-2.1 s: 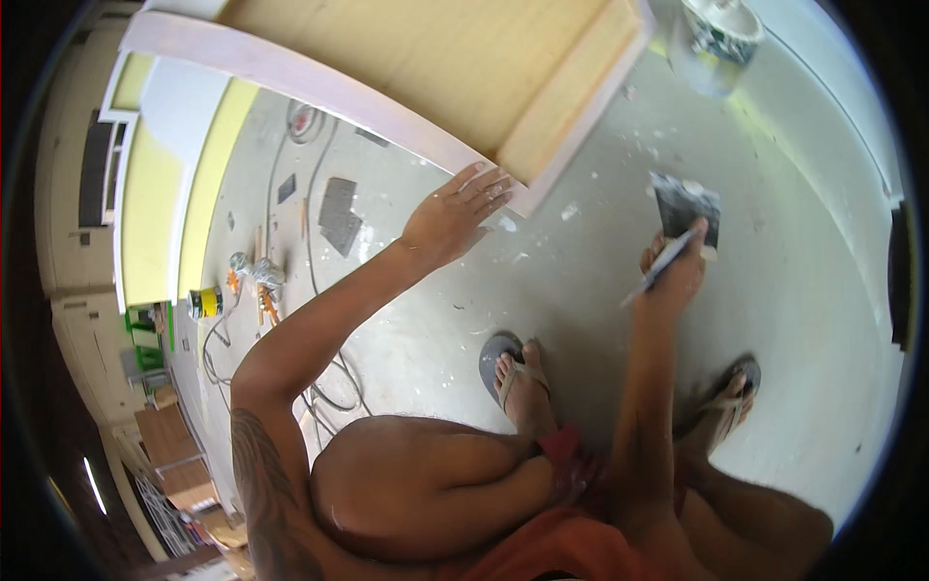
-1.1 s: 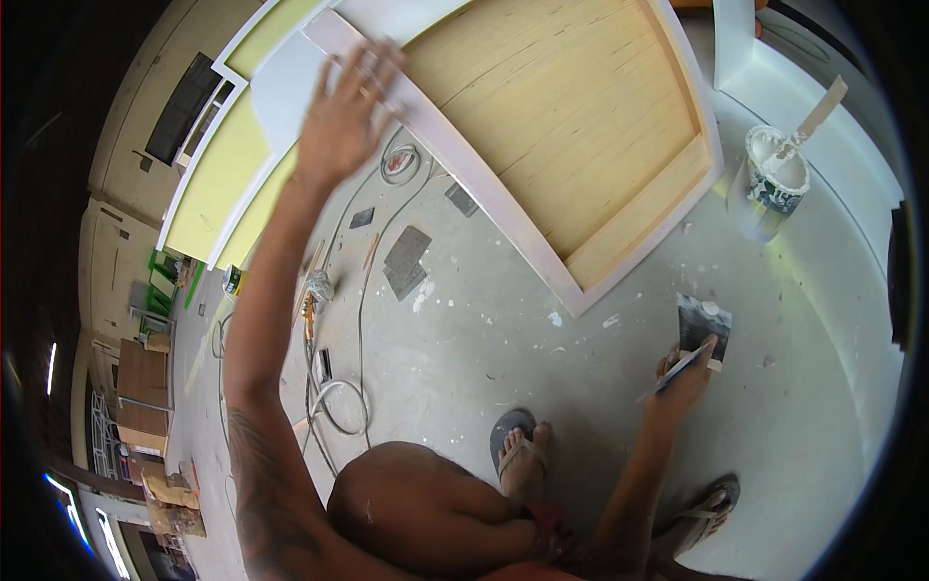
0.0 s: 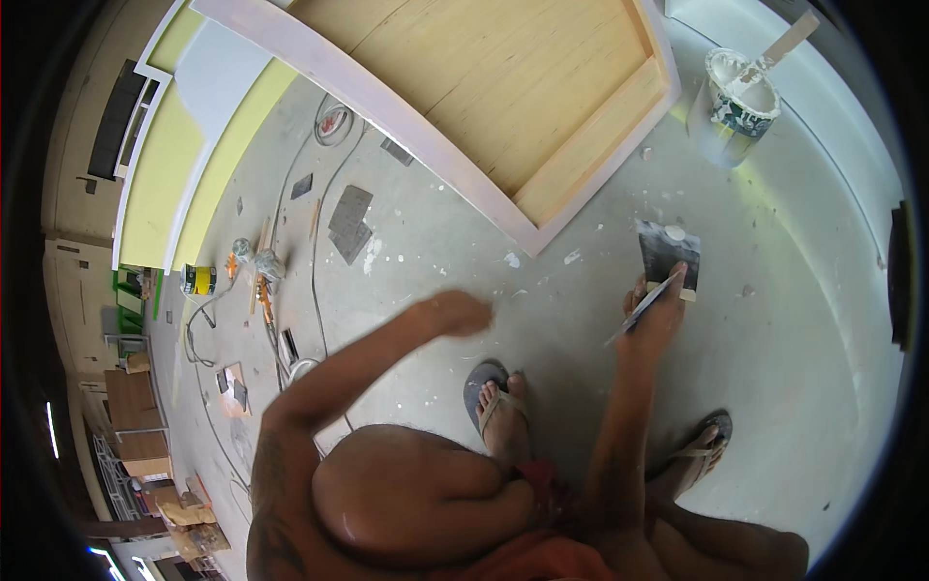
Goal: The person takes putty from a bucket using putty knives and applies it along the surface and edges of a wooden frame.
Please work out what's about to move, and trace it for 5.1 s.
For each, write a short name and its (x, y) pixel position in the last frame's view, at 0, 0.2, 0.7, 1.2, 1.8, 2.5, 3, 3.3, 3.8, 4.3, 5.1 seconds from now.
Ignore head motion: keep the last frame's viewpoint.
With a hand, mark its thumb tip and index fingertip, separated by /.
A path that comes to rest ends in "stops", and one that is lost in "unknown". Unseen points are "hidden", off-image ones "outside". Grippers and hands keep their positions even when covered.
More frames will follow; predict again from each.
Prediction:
wide putty knife with cream handle: (668, 254) (662, 260) (576, 260) (523, 247) (504, 252) (475, 227) (447, 176) (419, 192) (420, 312) (452, 297) (504, 273)
wide putty knife with putty-crusted handle: (646, 304) (640, 308) (497, 300) (456, 349) (462, 356) (448, 357) (450, 354) (435, 364) (411, 309) (441, 313) (414, 289)
left hand: (479, 322)/(495, 307) (531, 384)/(536, 373) (480, 324)/(485, 307) (443, 348)/(450, 334) (450, 354)/(462, 344) (428, 351)/(442, 341) (431, 353)/(446, 339) (427, 353)/(445, 339) (400, 301)/(419, 290) (406, 293)/(433, 280) (409, 310)/(408, 277)
right hand: (681, 266)/(662, 263) (653, 275)/(648, 278) (582, 272)/(568, 267) (523, 279)/(529, 238) (508, 282)/(514, 234) (475, 270)/(485, 214) (444, 233)/(460, 172) (422, 241)/(441, 175) (433, 328)/(396, 291) (471, 316)/(432, 300) (521, 266)/(518, 255)

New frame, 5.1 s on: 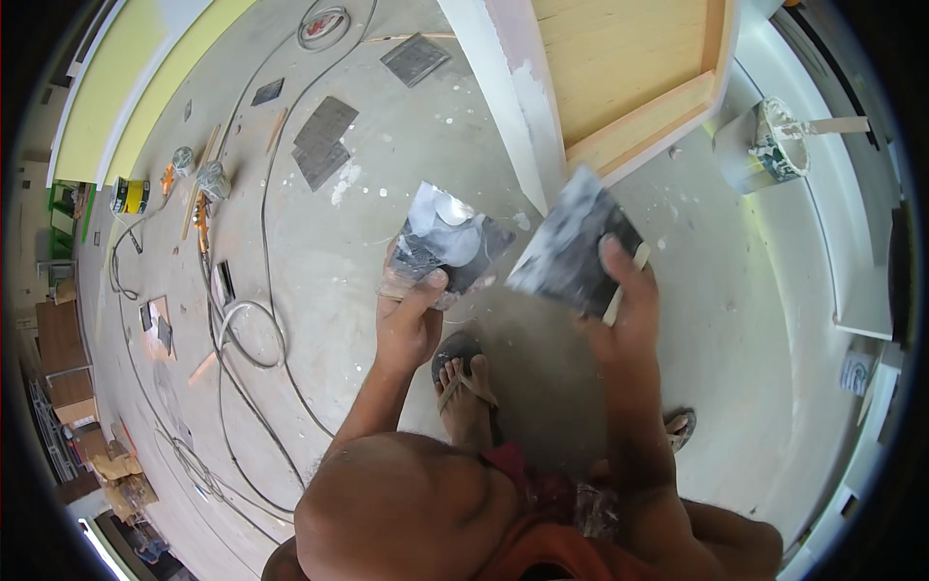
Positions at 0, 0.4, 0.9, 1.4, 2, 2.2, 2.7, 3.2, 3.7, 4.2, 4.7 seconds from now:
wide putty knife with cream handle: (578, 250) (587, 244) (538, 87) (532, 84) (557, 188) (560, 208) (577, 238) (555, 226) (546, 120) (562, 212) (558, 304)
wide putty knife with putty-crusted handle: (443, 244) (451, 278) (456, 307) (458, 306) (448, 293) (449, 294) (485, 292) (501, 335) (483, 310) (473, 309) (501, 296)
left hand: (436, 272)/(433, 226) (447, 291)/(483, 258) (450, 319)/(466, 279) (456, 320)/(470, 286) (446, 319)/(452, 282) (447, 320)/(452, 283) (475, 301)/(484, 274) (468, 311)/(492, 285) (452, 303)/(475, 282) (445, 298)/(466, 283) (473, 286)/(497, 277)
right hand: (609, 248)/(594, 232) (614, 236)/(597, 228) (576, 124)/(529, 74) (573, 126)/(529, 80) (573, 209)/(550, 183) (576, 230)/(554, 205) (593, 265)/(573, 233) (580, 247)/(549, 217) (563, 142)/(532, 118) (571, 232)/(553, 214) (561, 312)/(544, 284)

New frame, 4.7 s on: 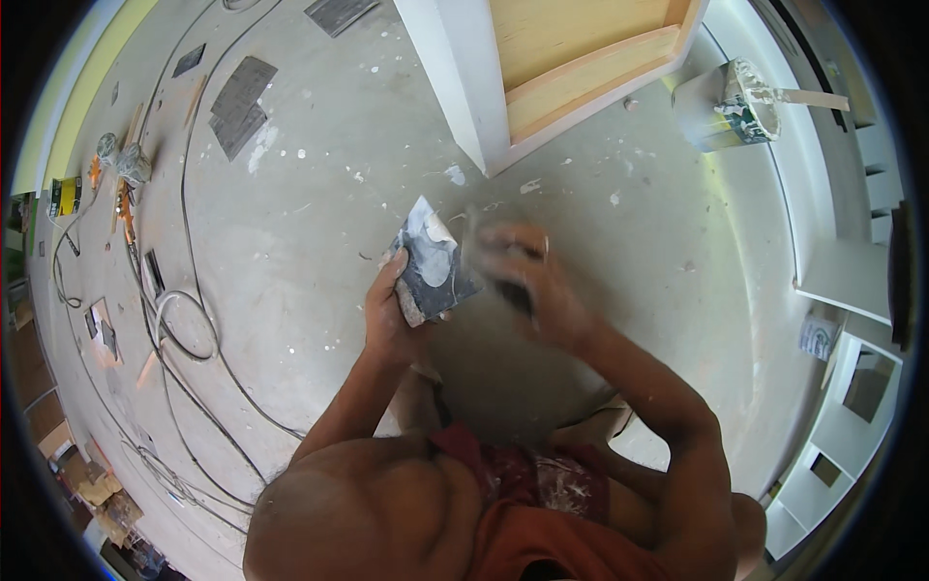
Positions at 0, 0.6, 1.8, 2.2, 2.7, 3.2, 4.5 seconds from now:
wide putty knife with cream handle: (496, 270) (548, 145) (495, 227) (475, 218) (485, 198) (487, 179) (455, 232)
wide putty knife with putty-crusted handle: (431, 263) (436, 291) (407, 293) (372, 283) (382, 272) (384, 271) (364, 214)
left hand: (399, 253)/(426, 241) (401, 274)/(427, 254) (369, 280)/(399, 259) (339, 273)/(366, 252) (347, 257)/(373, 243) (350, 255)/(376, 243) (330, 226)/(356, 206)
right hand: (501, 278)/(479, 248) (576, 163)/(548, 136) (498, 245)/(487, 207) (475, 236)/(475, 209) (483, 212)/(491, 188) (490, 210)/(499, 186) (473, 236)/(472, 228)

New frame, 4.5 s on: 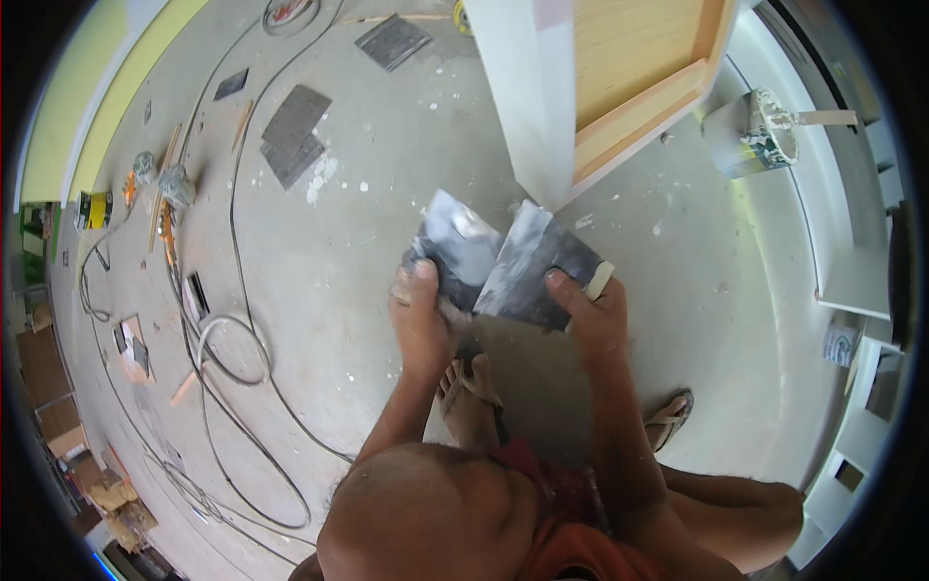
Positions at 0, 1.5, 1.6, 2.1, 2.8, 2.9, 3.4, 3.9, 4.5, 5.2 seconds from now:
wide putty knife with cream handle: (539, 269) outside outside hidden outside (553, 25) (625, 183) (690, 172) hidden hidden
wide putty knife with putty-crusted handle: (454, 251) (486, 313) (491, 310) (486, 308) (477, 304) (475, 296) (499, 219) (481, 228) (516, 279) (486, 298)
left hand: (425, 262)/(443, 242) (457, 300)/(478, 299) (463, 299)/(483, 299) (460, 298)/(477, 294) (448, 291)/(471, 285) (446, 285)/(468, 273) (449, 204)/(482, 191) (446, 248)/(462, 200) (494, 317)/(545, 273) (480, 318)/(515, 267)
right hand: (556, 272)/(553, 264) (555, 0)/outside outside unknown

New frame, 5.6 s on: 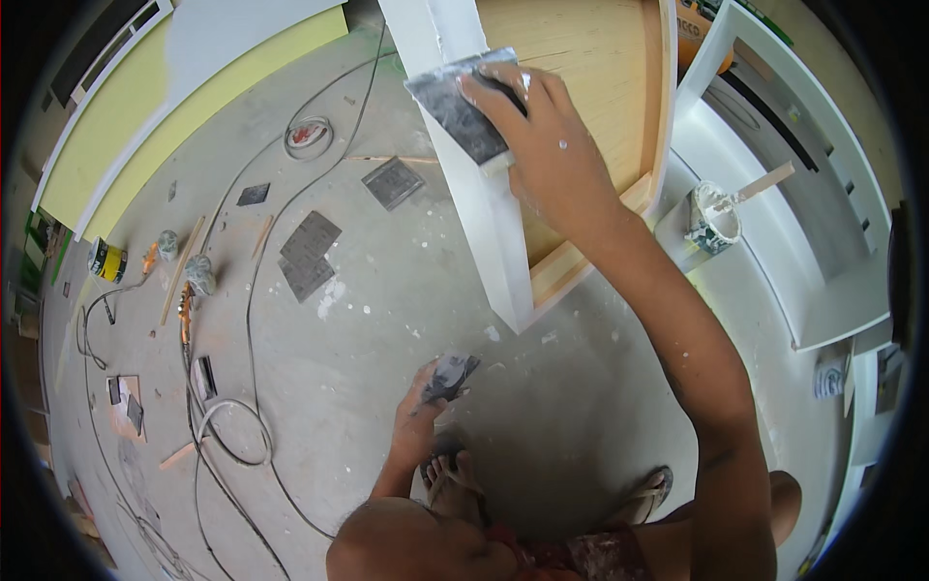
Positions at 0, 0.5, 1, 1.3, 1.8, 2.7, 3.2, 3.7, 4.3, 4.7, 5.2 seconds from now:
wide putty knife with cream handle: (467, 105) (497, 216) (495, 392) (495, 158) (465, 86) (501, 401) outside (493, 164) (511, 339) (501, 331) (519, 194)
wide putty knife with putty-crusted handle: (447, 381) (437, 364) (450, 346) (458, 391) (441, 381) (441, 366) (468, 390) (441, 386) (453, 378) (451, 405) (443, 391)
left hand: (442, 405)/(446, 367) (416, 374)/(426, 347) (426, 352)/(455, 340) (419, 382)/(443, 354) (411, 373)/(431, 351) (421, 361)/(446, 345) (434, 384)/(453, 356) (411, 377)/(431, 356) (425, 371)/(449, 358) (414, 399)/(438, 369) (414, 385)/(437, 361)
right hand: (521, 134)/(474, 87) (532, 239)/(500, 205) (510, 399)/(485, 364) (566, 204)/(491, 132) (517, 109)/(463, 67) (514, 414)/(481, 385) (527, 13)/outside (523, 185)/(487, 151) (539, 366)/(501, 336) (517, 348)/(500, 321) (520, 184)/(529, 187)

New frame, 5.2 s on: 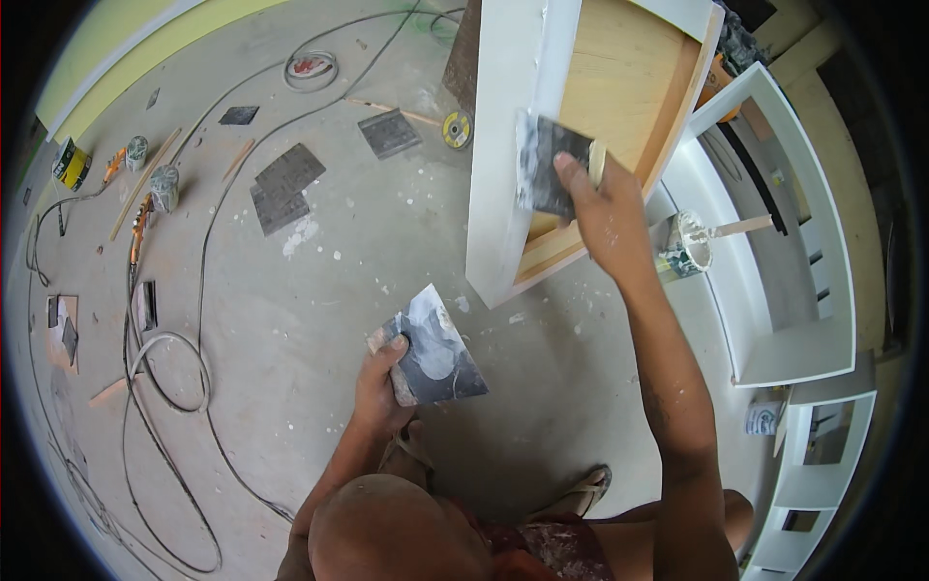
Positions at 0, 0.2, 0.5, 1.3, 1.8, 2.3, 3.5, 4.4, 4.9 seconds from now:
wide putty knife with cream handle: (557, 166) (575, 124) (587, 47) (565, 259) (530, 271) outside outside outside outside
wide putty knife with putty-crusted handle: (428, 350) (433, 352) (431, 348) (411, 283) (454, 325) (441, 353) (404, 360) stops
left hand: (401, 338)/(424, 317) (403, 338)/(426, 316) (404, 334)/(426, 315) (356, 282)/(382, 255) (426, 319)/(433, 301) (419, 341)/(437, 336) (380, 353)/(396, 343) stops
right hand: (566, 156)/(565, 163) (582, 111)/(578, 121) (597, 28)/(592, 43) (573, 276)/(564, 252) (556, 257)/(545, 264) (668, 26)/outside outside outside outside

